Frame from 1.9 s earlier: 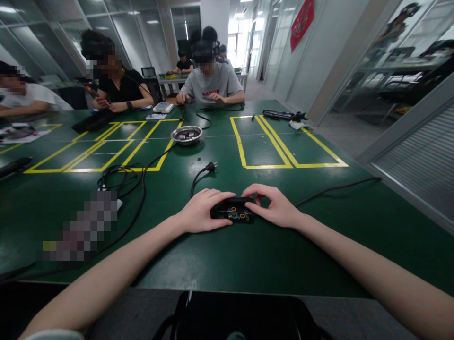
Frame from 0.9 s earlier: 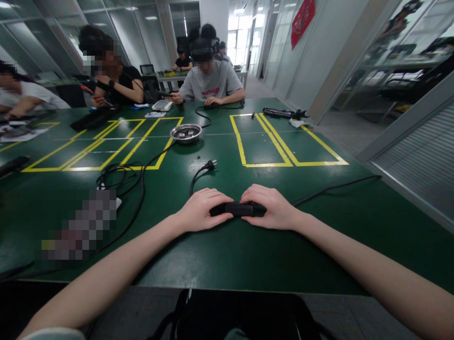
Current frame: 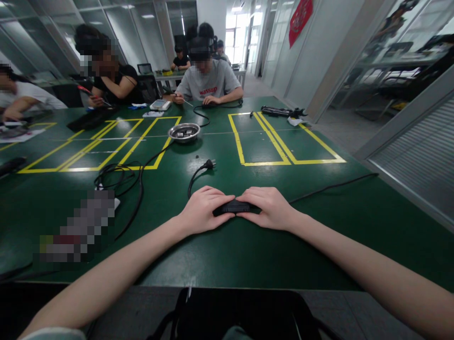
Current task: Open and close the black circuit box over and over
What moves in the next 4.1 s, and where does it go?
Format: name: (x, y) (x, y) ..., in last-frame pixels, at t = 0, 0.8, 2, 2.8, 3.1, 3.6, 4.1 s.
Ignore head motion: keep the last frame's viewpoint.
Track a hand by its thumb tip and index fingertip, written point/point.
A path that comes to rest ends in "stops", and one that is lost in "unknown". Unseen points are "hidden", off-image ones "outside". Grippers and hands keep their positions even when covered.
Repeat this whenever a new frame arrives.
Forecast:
black circuit box lid: (235, 204) (236, 204) (239, 210) (229, 200) (280, 154) (301, 155) (319, 156)
black circuit box base: (235, 211) (236, 210) (240, 218) (229, 206) (278, 159) (299, 160) (317, 161)
left hand: (234, 214)/(236, 200) (237, 214)/(235, 201) (244, 223)/(233, 208) (232, 206)/(228, 194) (224, 199)/(228, 186) (226, 205)/(229, 195) (226, 207)/(231, 191)
right hand: (237, 213)/(235, 206) (237, 212)/(235, 205) (240, 220)/(234, 207) (241, 208)/(224, 196) (276, 160)/(277, 143) unknown

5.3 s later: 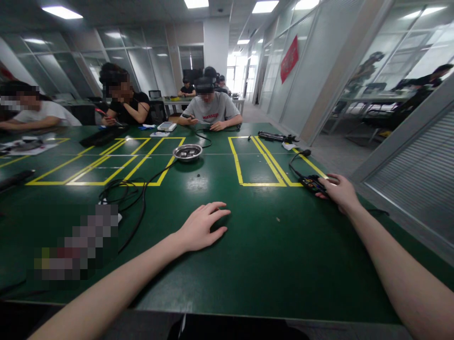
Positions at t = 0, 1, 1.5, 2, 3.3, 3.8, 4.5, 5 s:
black circuit box lid: hidden (317, 178) (264, 200) (237, 218) (233, 207) stops
black circuit box base: hidden (317, 188) (264, 211) (246, 244) (242, 250) (239, 236) stops
circuit board with power cord: hidden (320, 181) (265, 204) (242, 230) (239, 224) (234, 222) stops
left hand: (224, 229)/(231, 215) (228, 235)/(230, 224) (229, 236)/(232, 216) (235, 245)/(235, 228) (230, 248)/(234, 213) (226, 228)/(230, 218) (219, 218)/(220, 215) (217, 220)/(221, 220)

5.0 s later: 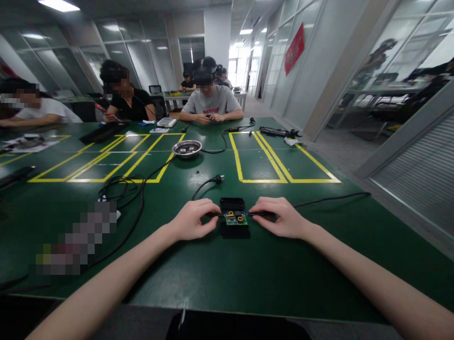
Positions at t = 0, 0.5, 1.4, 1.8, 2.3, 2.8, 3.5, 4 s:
black circuit box base: (236, 230) (236, 230) (236, 230) (236, 230) (233, 223) stops
circuit board with power cord: (236, 218) (236, 229) (235, 229) (235, 229) (233, 224) stops
left hand: (215, 217)/(220, 217) (214, 231)/(218, 230) (215, 232)/(216, 233) (217, 230)/(218, 233) (216, 224)/(218, 222) (216, 223)/(219, 222) (220, 227)/(222, 220) (216, 221)/(216, 226)
right hand: (254, 216)/(249, 217) (253, 226)/(249, 228) (254, 228)/(252, 229) (246, 221)/(258, 232) (246, 219)/(242, 222) (247, 219)/(238, 214) (251, 226)/(251, 230) (248, 222)/(248, 225)

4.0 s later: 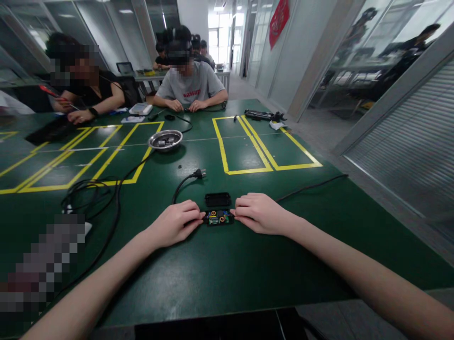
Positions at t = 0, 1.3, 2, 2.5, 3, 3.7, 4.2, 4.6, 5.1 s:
black circuit box lid: (218, 199) (219, 206) (219, 206) (220, 208) (219, 213) stops
left hand: (202, 220)/(202, 224) (207, 227)/(213, 196) (206, 228)/(213, 197) (207, 228)/(214, 202) (209, 228)/(215, 213) (209, 228)/(211, 216) (208, 227)/(211, 213) (208, 228)/(210, 217) (209, 222)/(211, 214)
right hand: (235, 217)/(235, 219) (229, 209)/(223, 201) (231, 209)/(224, 202) (232, 214)/(225, 209) (232, 223)/(228, 217) (233, 226)/(230, 222) (233, 226)/(228, 222) (232, 227)/(227, 220) (230, 223)/(220, 214)

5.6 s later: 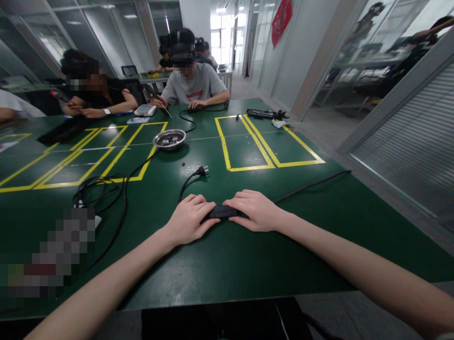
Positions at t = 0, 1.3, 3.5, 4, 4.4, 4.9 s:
black circuit box lid: (222, 211) (222, 210) (306, 157) (305, 156) stops
black circuit box base: (223, 216) (222, 216) (305, 162) stops
right hand: (229, 219)/(224, 208) (227, 218)/(222, 208) (300, 161)/(307, 151) unknown

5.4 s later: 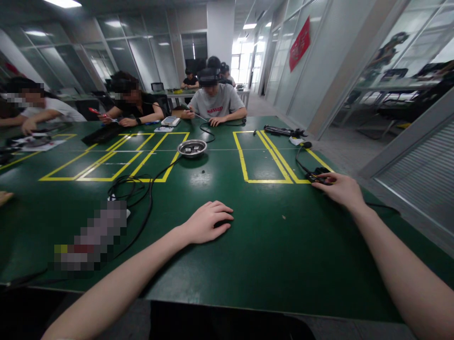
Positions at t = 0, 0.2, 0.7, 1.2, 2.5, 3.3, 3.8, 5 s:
black circuit box lid: (321, 172) (322, 172) (314, 174) (308, 176) (236, 215) (233, 203) (230, 197) (230, 197)
black circuit box base: (322, 182) (321, 183) (314, 184) (307, 185) (243, 239) stops
circuit board with power cord: (323, 178) (322, 178) (315, 179) (308, 180) (242, 232) (239, 220) (241, 209) (238, 207)
left hand: (229, 226)/(234, 223) (229, 226)/(234, 223) (230, 226)/(234, 223) (229, 226)/(234, 223) (235, 247)/(229, 232) (233, 236)/(233, 208) (234, 230)/(236, 206) (220, 211)/(223, 209)

